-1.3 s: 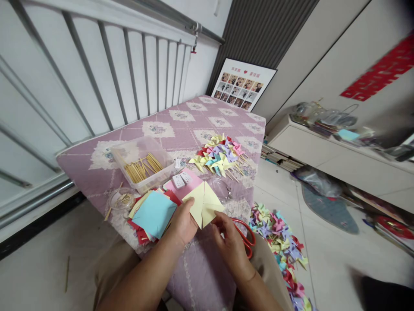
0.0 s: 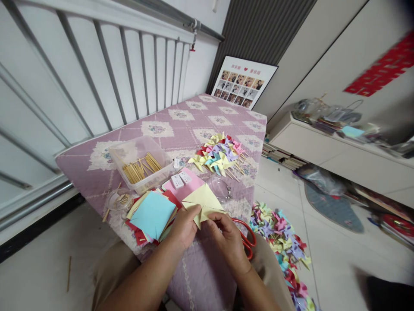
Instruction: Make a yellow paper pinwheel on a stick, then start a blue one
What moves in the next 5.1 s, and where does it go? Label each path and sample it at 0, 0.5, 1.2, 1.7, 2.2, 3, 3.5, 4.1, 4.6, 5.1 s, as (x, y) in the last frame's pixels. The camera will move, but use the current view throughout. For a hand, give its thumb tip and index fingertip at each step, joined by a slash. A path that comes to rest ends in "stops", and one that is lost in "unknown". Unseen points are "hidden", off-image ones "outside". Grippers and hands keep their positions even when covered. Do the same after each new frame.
yellow paper pinwheel sheet: (203, 205) (202, 204) (204, 207) (203, 208) (203, 207) (204, 207) (204, 207) (206, 210) (214, 220) (214, 221)
left hand: (205, 205)/(206, 207) (204, 205)/(203, 208) (206, 206)/(208, 208) (205, 209)/(206, 210) (205, 209)/(205, 210) (207, 210)/(206, 215) (209, 212)/(208, 215) (208, 213)/(209, 210) (211, 222)/(213, 215) (211, 223)/(213, 215)
right hand: (209, 220)/(207, 220) (208, 217)/(207, 214) (207, 226)/(202, 223) (206, 225)/(202, 221) (205, 223)/(203, 226) (209, 214)/(211, 223) (210, 213)/(212, 222) (230, 215)/(230, 211) (216, 220)/(212, 218) (210, 222)/(216, 226)

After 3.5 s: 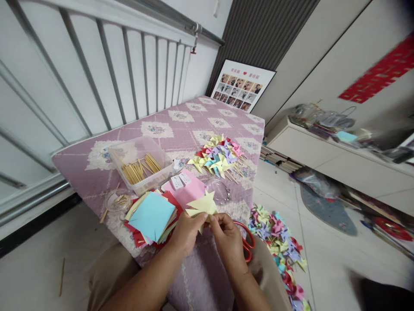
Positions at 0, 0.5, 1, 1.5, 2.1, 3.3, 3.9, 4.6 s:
yellow paper pinwheel sheet: (204, 208) (206, 212) (214, 222) (214, 222) (222, 211) (209, 212) stops
left hand: (209, 213)/(208, 217) (208, 215)/(209, 212) (211, 224)/(213, 216) (211, 224)/(212, 216) (203, 206)/(208, 208) (209, 212)/(206, 212) stops
right hand: (211, 214)/(212, 224) (230, 217)/(230, 213) (217, 222)/(212, 220) (210, 224)/(215, 227) (222, 210)/(222, 206) (215, 214)/(213, 210) (213, 234)/(206, 225) (211, 226)/(212, 231)

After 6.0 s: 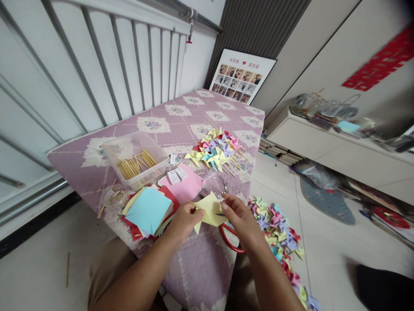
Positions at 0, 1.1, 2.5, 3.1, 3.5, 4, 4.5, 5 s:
left hand: (206, 210)/(205, 212) (206, 217)/(207, 218) (207, 208)/(207, 204) (203, 203)/(204, 200) (202, 204)/(203, 201) stops
right hand: (222, 203)/(220, 197) (207, 217)/(205, 216) (206, 207)/(205, 202) (213, 213)/(214, 211) (212, 226)/(209, 220) (212, 225)/(209, 222) (208, 226)/(202, 219) (206, 215)/(205, 222)

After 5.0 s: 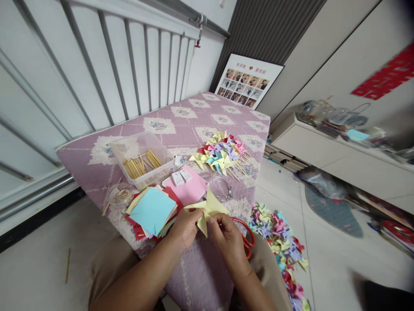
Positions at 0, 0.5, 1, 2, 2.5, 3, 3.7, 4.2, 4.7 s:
yellow paper pinwheel sheet: (208, 210) (208, 210) (209, 209) (216, 225) (216, 227) (213, 223) (211, 220) stops
left hand: (209, 210)/(209, 207) (210, 210)/(210, 206) (209, 210)/(210, 208) (212, 222)/(216, 222) (212, 225)/(215, 224) (209, 222)/(212, 222) (210, 221)/(211, 220) (209, 218)/(212, 216) unknown
right hand: (210, 219)/(210, 226) (212, 213)/(213, 221) (212, 212)/(212, 219) (234, 232)/(222, 229) (225, 228)/(225, 236) (220, 222)/(219, 227) (217, 218)/(218, 224) (215, 216)/(216, 209) (212, 214)/(216, 194)

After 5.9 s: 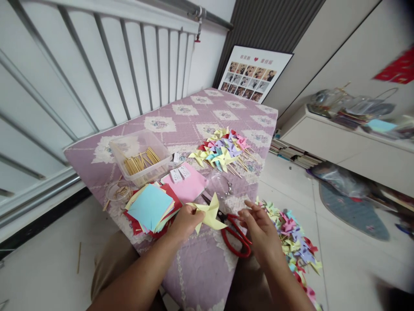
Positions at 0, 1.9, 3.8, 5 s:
yellow paper pinwheel sheet: (210, 215) (210, 213) (208, 211) (200, 209)
left hand: (203, 214)/(206, 216) (205, 215)/(204, 216) (203, 212)/(203, 214) (200, 208)/(199, 205)
right hand: (243, 209)/(244, 202) (221, 183)/(222, 178) (216, 185)/(215, 181) (237, 234)/(233, 231)

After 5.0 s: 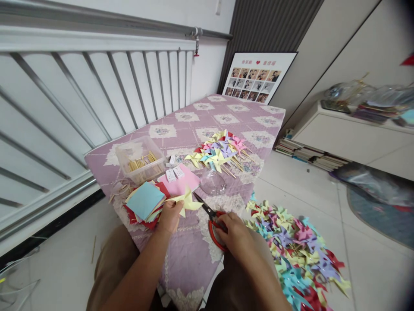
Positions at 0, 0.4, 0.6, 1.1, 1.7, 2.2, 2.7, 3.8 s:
right hand: (220, 226)/(217, 224) (221, 227)/(220, 232) (222, 227)/(221, 231) (223, 227)/(221, 229) (223, 227)/(221, 228) (222, 226)/(221, 229) (214, 220)/(212, 221) (197, 225)/(197, 228)

